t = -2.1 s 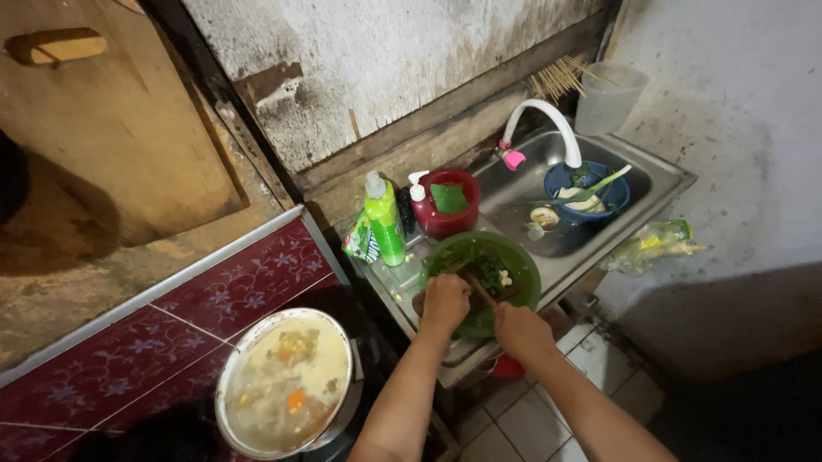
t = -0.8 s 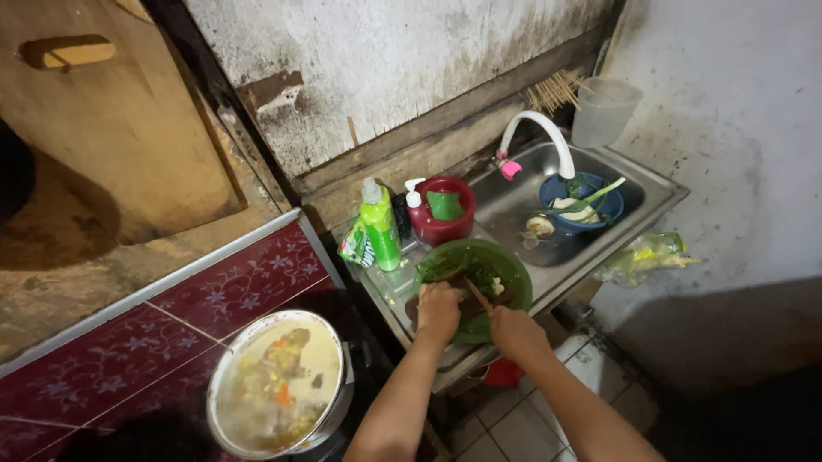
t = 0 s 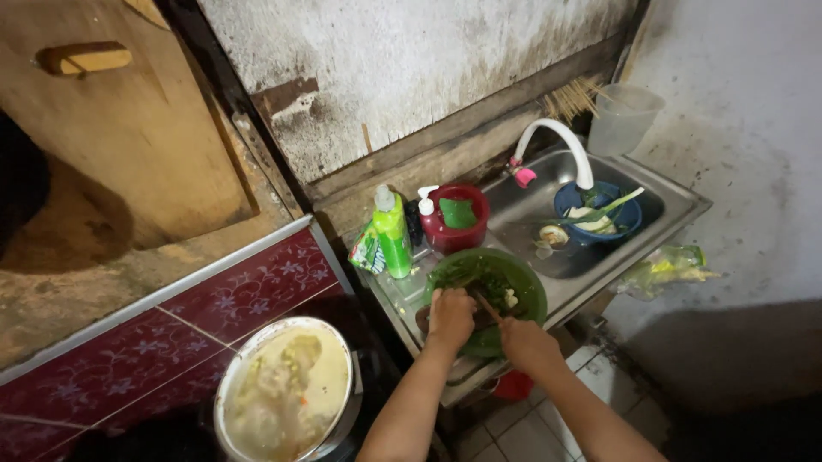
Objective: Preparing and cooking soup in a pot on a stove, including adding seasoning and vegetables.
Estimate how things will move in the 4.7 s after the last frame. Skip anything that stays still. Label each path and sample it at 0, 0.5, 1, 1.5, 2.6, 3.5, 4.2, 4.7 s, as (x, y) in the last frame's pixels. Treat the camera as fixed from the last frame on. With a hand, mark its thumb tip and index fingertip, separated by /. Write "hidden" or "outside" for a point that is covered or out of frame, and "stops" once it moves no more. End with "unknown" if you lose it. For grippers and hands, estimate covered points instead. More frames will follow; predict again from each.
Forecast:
right hand: (504, 324)/(508, 330) (511, 342)/(511, 347) (505, 324)/(505, 326) (498, 328)/(499, 331) (507, 325)/(511, 329) (507, 333)/(510, 337) (503, 320)/(509, 328) (498, 321)/(502, 329)

